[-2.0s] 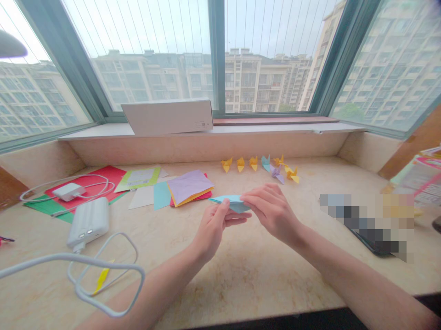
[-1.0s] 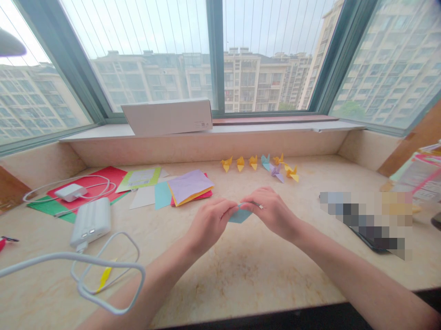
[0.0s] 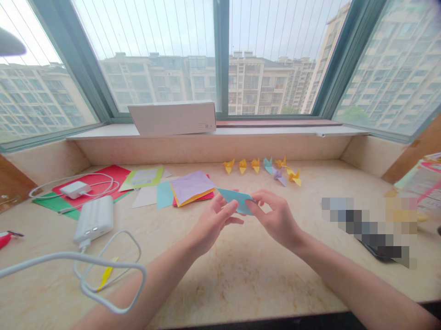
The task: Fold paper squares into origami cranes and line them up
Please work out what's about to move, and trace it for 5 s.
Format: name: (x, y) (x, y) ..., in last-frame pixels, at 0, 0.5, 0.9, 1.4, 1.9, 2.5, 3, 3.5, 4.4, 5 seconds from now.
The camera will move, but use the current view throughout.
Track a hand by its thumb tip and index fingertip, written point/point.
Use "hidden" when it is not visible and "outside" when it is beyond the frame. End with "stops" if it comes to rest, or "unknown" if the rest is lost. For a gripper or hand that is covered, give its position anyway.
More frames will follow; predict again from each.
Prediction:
light blue origami paper: (236, 201) (234, 204) (237, 208) (238, 209) (234, 209) stops
left hand: (234, 199)/(239, 196) (243, 207)/(244, 201) (245, 209)/(249, 202) (242, 205)/(243, 193) (239, 203)/(242, 201) (237, 201)/(240, 199) (239, 202)/(241, 202) (238, 202)/(241, 201) (237, 201)/(240, 200) (242, 206)/(242, 200)
right hand: (249, 201)/(247, 205) (245, 205)/(242, 201) (245, 202)/(245, 201) (245, 203)/(244, 202) (246, 209)/(238, 208) (243, 209)/(238, 204) (245, 208)/(239, 206) (247, 211)/(237, 209) (243, 207)/(239, 205) (243, 205)/(243, 197)

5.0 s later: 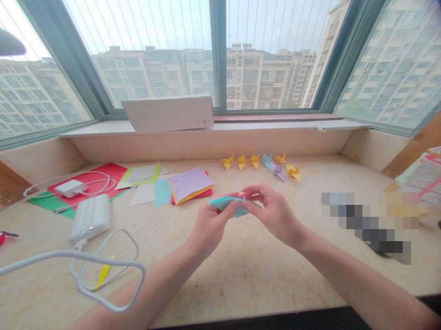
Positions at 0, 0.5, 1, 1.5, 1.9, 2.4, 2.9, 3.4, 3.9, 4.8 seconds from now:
light blue origami paper: (232, 204) (231, 205) (231, 206) (244, 208) (244, 213) (234, 194) (238, 199) (233, 198) (235, 200) (231, 199)
left hand: (241, 203)/(241, 197) (241, 202)/(241, 196) (239, 199)/(240, 196) (241, 212)/(244, 207) (244, 207)/(244, 216) (234, 196)/(231, 199) (245, 206)/(244, 209) (244, 205)/(249, 205) (245, 206)/(251, 207) (243, 204)/(247, 210)
right hand: (242, 202)/(242, 193) (241, 202)/(236, 200) (239, 203)/(236, 202) (251, 201)/(249, 205) (249, 202)/(242, 188) (241, 202)/(236, 198) (245, 202)/(244, 202) (248, 205)/(239, 202) (243, 203)/(242, 204) (242, 208)/(234, 203)

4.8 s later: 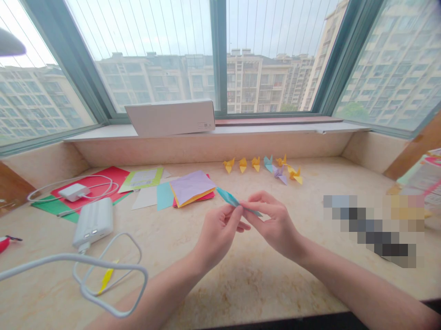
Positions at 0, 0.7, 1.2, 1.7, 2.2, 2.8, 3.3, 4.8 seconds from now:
light blue origami paper: (234, 202) (237, 201) (235, 201) (230, 201) (231, 206) (235, 209) (240, 203) (245, 201)
left hand: (246, 207)/(250, 213) (242, 205)/(247, 207) (243, 204)/(241, 206) (239, 202)/(238, 205) (237, 203)/(239, 204) (236, 200)/(235, 213) (243, 205)/(243, 213) (242, 205)/(243, 203)
right hand: (245, 211)/(236, 206) (247, 203)/(241, 196) (248, 205)/(245, 203) (247, 208)/(246, 207) (251, 207)/(248, 209) (249, 207)/(247, 214) (247, 201)/(242, 208) (251, 202)/(251, 203)

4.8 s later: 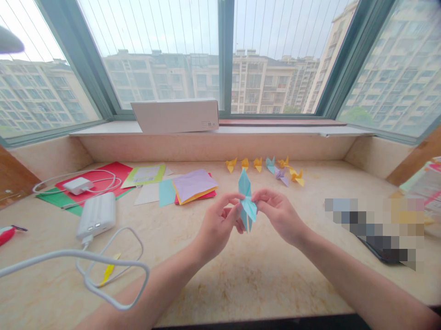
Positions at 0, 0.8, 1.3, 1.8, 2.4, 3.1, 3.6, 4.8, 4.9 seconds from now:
light blue origami paper: (247, 201) (245, 201) (242, 206) (247, 212) (243, 205) (247, 195) (250, 195) (245, 197) (246, 197)
left hand: (244, 205)/(245, 202) (244, 207)/(244, 193) (246, 209)/(245, 204) (244, 204)/(243, 207) (240, 198)/(237, 189) (245, 205)/(240, 195) (245, 205)/(249, 202) (243, 204)/(243, 205) (245, 204)/(244, 207)
right hand: (253, 202)/(253, 203) (249, 206)/(241, 193) (246, 205)/(241, 206) (246, 205)/(244, 209) (247, 204)/(243, 196) (255, 198)/(248, 185) (251, 202)/(248, 191) (246, 207)/(244, 192) (247, 206)/(248, 190)

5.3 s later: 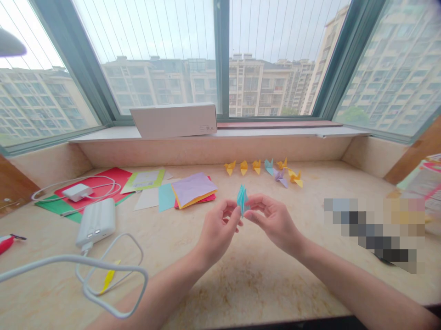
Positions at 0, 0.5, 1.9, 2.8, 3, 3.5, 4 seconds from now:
light blue origami paper: (242, 199) (243, 197) (248, 205) (244, 201) stops
left hand: (243, 208)/(243, 212) (245, 209)/(243, 211) (244, 212)/(250, 212) (242, 206)/(238, 199) (244, 207)/(240, 199) (244, 208)/(238, 210) (243, 207)/(240, 209)
right hand: (244, 213)/(245, 207) (244, 210)/(245, 205) (251, 201)/(250, 191) (245, 207)/(248, 200) (247, 205)/(249, 197) (248, 210)/(246, 210) (254, 205)/(246, 208)

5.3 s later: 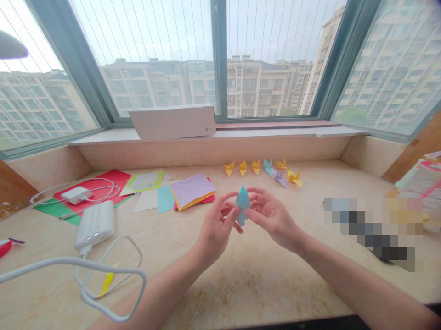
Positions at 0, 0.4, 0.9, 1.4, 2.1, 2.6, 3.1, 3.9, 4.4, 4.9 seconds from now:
left hand: (243, 208)/(240, 196) (243, 208)/(240, 194) (246, 212)/(247, 195) (245, 212)/(241, 190) (238, 208)/(239, 208) (236, 209)/(243, 202) (238, 211)/(244, 200) (241, 211)/(242, 210) (242, 209)/(239, 199) (245, 210)/(247, 210)
right hand: (246, 213)/(244, 194) (246, 212)/(241, 191) (245, 216)/(246, 194) (246, 214)/(245, 192) (247, 207)/(242, 205) (249, 208)/(241, 200) (250, 208)/(242, 199) (249, 207)/(245, 208) (246, 209)/(245, 191) (246, 207)/(243, 211)

